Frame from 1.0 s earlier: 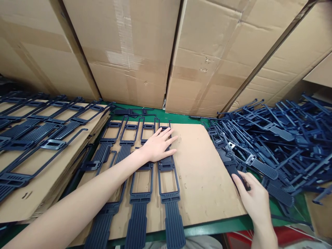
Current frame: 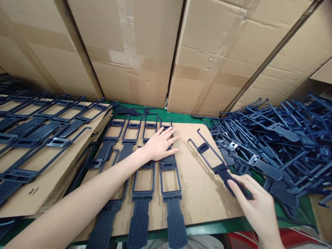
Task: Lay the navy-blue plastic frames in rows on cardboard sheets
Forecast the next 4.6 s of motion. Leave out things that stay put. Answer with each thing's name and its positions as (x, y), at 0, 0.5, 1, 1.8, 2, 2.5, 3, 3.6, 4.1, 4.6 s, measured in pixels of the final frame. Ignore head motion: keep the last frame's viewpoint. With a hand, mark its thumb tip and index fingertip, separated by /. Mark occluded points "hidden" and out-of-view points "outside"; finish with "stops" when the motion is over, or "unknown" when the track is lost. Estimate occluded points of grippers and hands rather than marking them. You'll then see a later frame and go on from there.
navy-blue plastic frame with ribbed paddle: (219, 168) (207, 168) (198, 159) (185, 142) stops
navy-blue plastic frame with ribbed paddle: (253, 160) (253, 160) (253, 160) (253, 160) (253, 160) (251, 160) (255, 158) (261, 157) (219, 177) (206, 184)
right hand: (231, 183)/(229, 179) (218, 184)/(215, 177) (205, 180)/(198, 168) (189, 157)/(184, 149) (189, 158)/(184, 150) (217, 139)/(217, 139) (247, 152)/(251, 152) (255, 147)/(256, 148) (221, 166)/(222, 163) (208, 173)/(207, 168)

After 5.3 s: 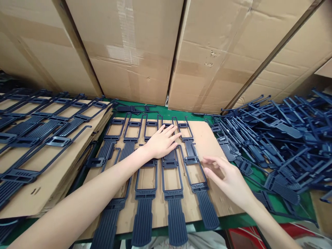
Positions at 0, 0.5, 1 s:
right hand: (207, 169)/(203, 160) (193, 156)/(195, 142) (195, 158)/(193, 153)

